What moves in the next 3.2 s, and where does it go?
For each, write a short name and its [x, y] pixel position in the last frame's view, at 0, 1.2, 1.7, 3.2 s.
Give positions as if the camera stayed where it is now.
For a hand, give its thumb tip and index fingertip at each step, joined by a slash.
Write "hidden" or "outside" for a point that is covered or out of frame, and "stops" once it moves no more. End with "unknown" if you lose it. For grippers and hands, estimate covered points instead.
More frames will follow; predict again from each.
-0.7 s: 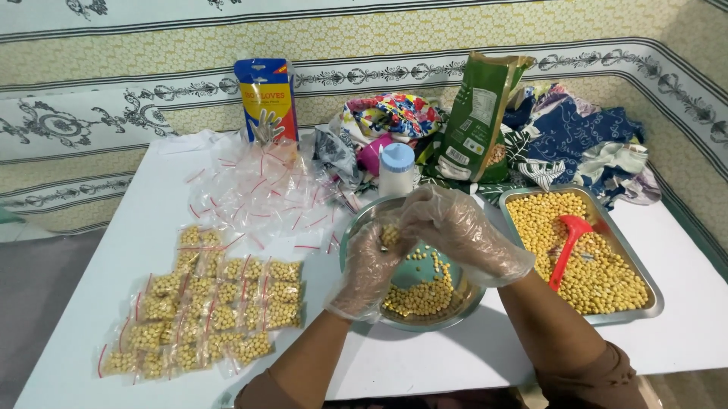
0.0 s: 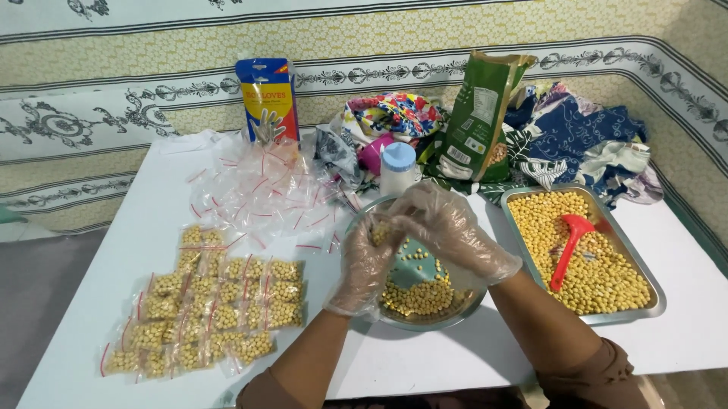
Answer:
left hand: [417, 224]/[403, 221] [409, 224]/[396, 205] [395, 226]/[390, 211] [413, 241]/[399, 215]
right hand: [391, 219]/[394, 216] [388, 277]/[396, 279] [405, 284]/[416, 289] [397, 226]/[397, 232]

